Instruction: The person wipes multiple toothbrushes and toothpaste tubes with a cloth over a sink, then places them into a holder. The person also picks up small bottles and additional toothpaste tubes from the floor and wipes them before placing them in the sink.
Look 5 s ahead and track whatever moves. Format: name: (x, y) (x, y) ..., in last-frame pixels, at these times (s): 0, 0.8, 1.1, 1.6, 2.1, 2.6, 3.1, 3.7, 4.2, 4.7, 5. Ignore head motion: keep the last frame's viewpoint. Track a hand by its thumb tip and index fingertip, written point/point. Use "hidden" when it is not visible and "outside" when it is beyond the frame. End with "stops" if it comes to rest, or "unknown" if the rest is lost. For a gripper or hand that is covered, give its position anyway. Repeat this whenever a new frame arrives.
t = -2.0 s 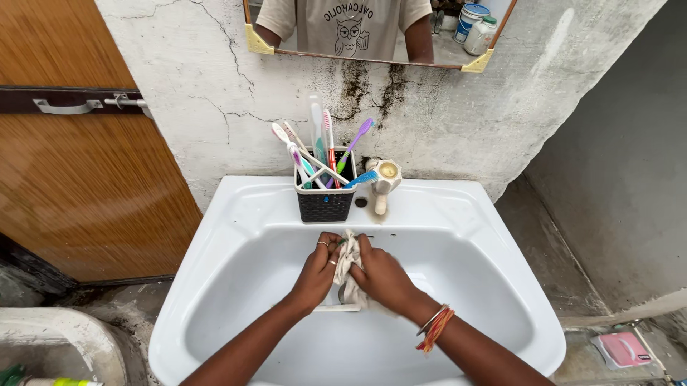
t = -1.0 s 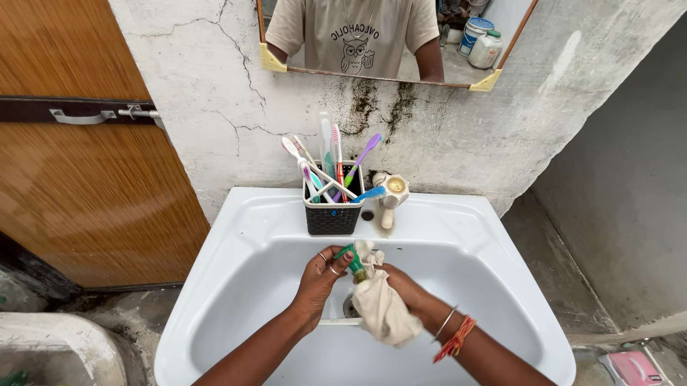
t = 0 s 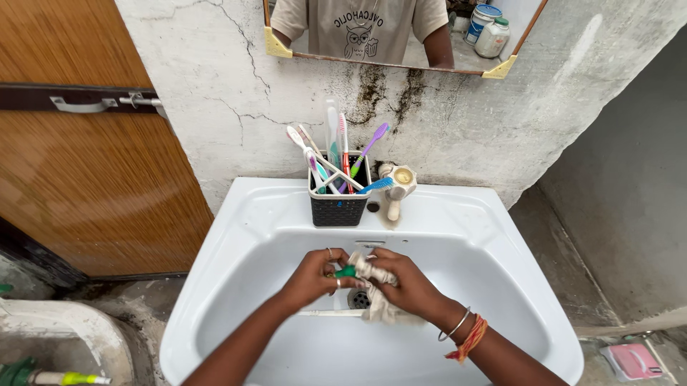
beige cloth: (376, 287) (416, 302) (428, 282) (419, 263) (409, 264) (407, 263) (411, 262) (414, 260) (433, 281) (397, 269) (385, 287)
green and white tap nozzle: (347, 272) (396, 253) (413, 238) (388, 236) (379, 226) (371, 226) (376, 219) (380, 229) (387, 233) stops
white toothbrush with green bristles: (327, 313) (327, 313) (327, 313) (327, 313) (327, 313) (327, 313) (327, 313) (327, 313) (327, 313) (348, 305) (357, 289)
left hand: (360, 283)/(354, 270) (376, 237)/(384, 235) (384, 249)/(392, 238) (387, 264)/(393, 258) (378, 269)/(391, 255) (371, 262)/(381, 245) (375, 262)/(382, 249) (386, 264)/(389, 255) (332, 314)/(328, 294) (341, 298)/(348, 295) (353, 277)/(355, 281)
right hand: (374, 282)/(363, 270) (385, 247)/(388, 249) (401, 236)/(409, 238) (388, 223)/(407, 225) (388, 219)/(395, 224) (387, 220)/(392, 224) (388, 218)/(390, 222) (390, 219)/(396, 224) (393, 251)/(409, 249) (394, 271)/(382, 232) (380, 287)/(367, 271)

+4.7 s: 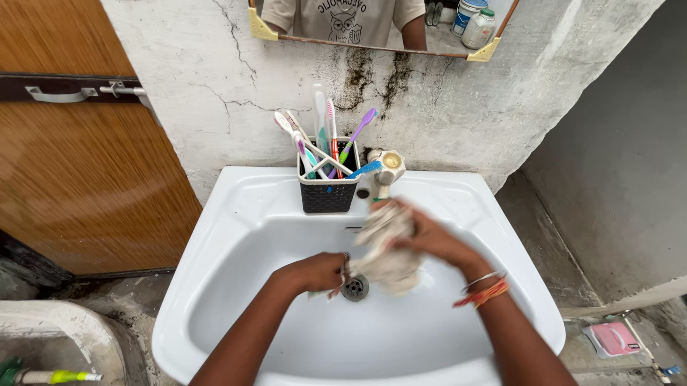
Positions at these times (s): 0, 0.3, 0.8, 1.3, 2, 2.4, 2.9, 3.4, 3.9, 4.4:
beige cloth: (389, 249) (376, 270) (400, 273) (417, 212) (399, 232) (425, 246) (420, 284) (449, 221) (444, 135) (386, 149)
white toothbrush with green bristles: (343, 271) (350, 248) (364, 240) (381, 217) (389, 183) (346, 194) (344, 214) (411, 188) (433, 95) (362, 131)
left hand: (334, 281)/(340, 279) (346, 259)/(347, 264) (363, 255)/(353, 262) (374, 238)/(379, 244) (377, 241)/(382, 227) (372, 221)/(376, 207) (375, 228)/(380, 215) (383, 230)/(389, 205) (358, 208)/(359, 177) (351, 208)/(348, 176)
right hand: (386, 251)/(373, 214) (372, 269)/(359, 254) (387, 262)/(385, 246) (417, 199)/(413, 194) (386, 222)/(387, 212) (398, 233)/(418, 213) (419, 233)/(403, 235) (451, 173)/(445, 163) (465, 85)/(484, 79) (375, 119)/(384, 84)

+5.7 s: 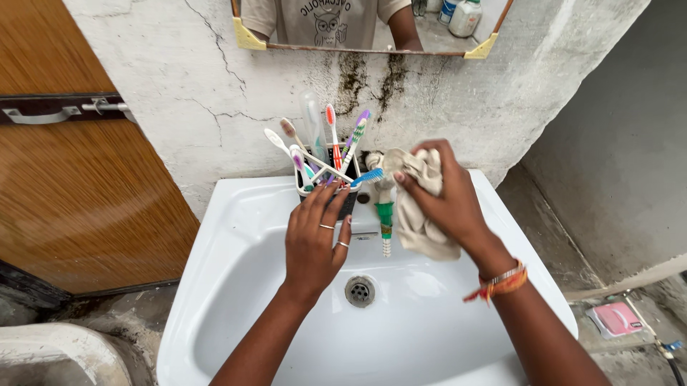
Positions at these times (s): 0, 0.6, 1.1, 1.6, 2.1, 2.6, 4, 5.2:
beige cloth: (421, 209) (392, 308) stops
left hand: (347, 218)/(344, 189) (369, 263)/(353, 242) (334, 336)/(298, 319) outside outside unknown
right hand: (397, 177)/(410, 154) (375, 278)/(377, 257) (369, 347)/(362, 327) outside outside outside outside outside

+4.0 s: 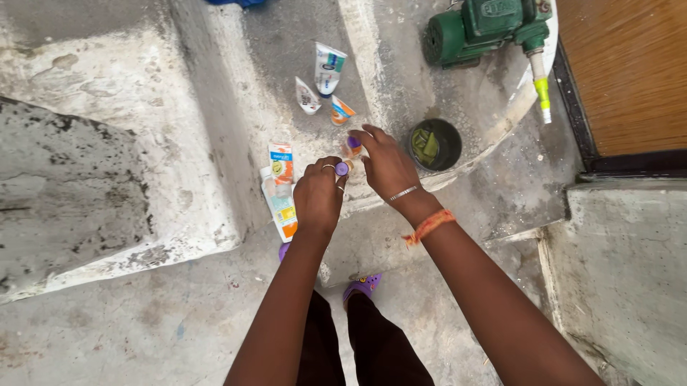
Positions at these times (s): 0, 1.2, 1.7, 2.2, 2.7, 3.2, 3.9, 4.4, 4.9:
small orange bottle with purple cap and pink label: (341, 172) (458, 258) outside outside outside outside outside outside outside
small orange bottle with purple cap: (353, 147) (531, 223) outside outside outside outside outside outside outside
left hand: (343, 177)/(337, 163) (437, 217)/(425, 158) outside outside outside outside outside outside outside
right hand: (365, 161)/(353, 133) (527, 211)/(565, 186) outside outside outside outside outside outside outside

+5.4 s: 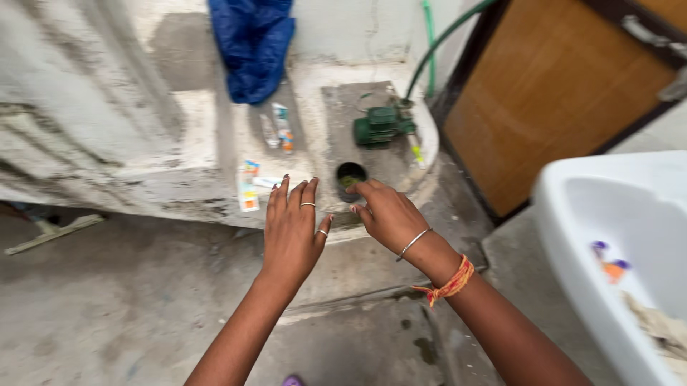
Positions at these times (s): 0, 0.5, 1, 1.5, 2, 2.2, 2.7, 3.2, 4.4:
white face wash tube with blue band and orange end: (250, 169) (250, 169) (250, 169) (250, 169) (266, 176) (269, 161) (274, 122) (337, 161) outside
orange face wash tube with blue band: (286, 139) (286, 139) (286, 139) (286, 139) (286, 139) (299, 152) (309, 135) (362, 172) outside
left hand: (330, 217)/(312, 179) (263, 213)/(250, 180) (268, 197)/(267, 183) (279, 210)/(278, 194) (287, 208)/(282, 195) (284, 198)/(283, 182) (291, 163)/(284, 152) (349, 189)/(343, 177) outside
right hand: (356, 208)/(352, 191) (285, 192)/(283, 180) (289, 184)/(288, 175) (292, 203)/(290, 195) (304, 175)/(301, 168) (309, 170)/(309, 159) (328, 149)/(325, 141) (383, 183)/(382, 174) outside

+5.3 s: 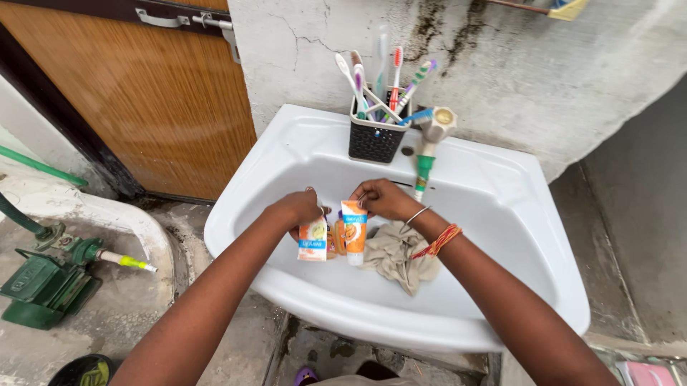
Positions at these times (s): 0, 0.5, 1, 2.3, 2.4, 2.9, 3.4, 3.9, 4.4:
white face wash tube with blue band and orange end: (312, 236) (300, 247) (305, 242) (305, 320) (305, 320) hidden hidden hidden hidden
orange face wash tube with blue band: (354, 231) (341, 239) (345, 236) (345, 236) (345, 236) hidden hidden hidden hidden
left hand: (327, 209)/(309, 205) (312, 228)/(301, 224) (315, 217)/(306, 200) outside outside outside outside outside outside
right hand: (360, 205)/(354, 203) (345, 217)/(338, 215) (345, 205)/(342, 200) outside outside outside outside outside outside

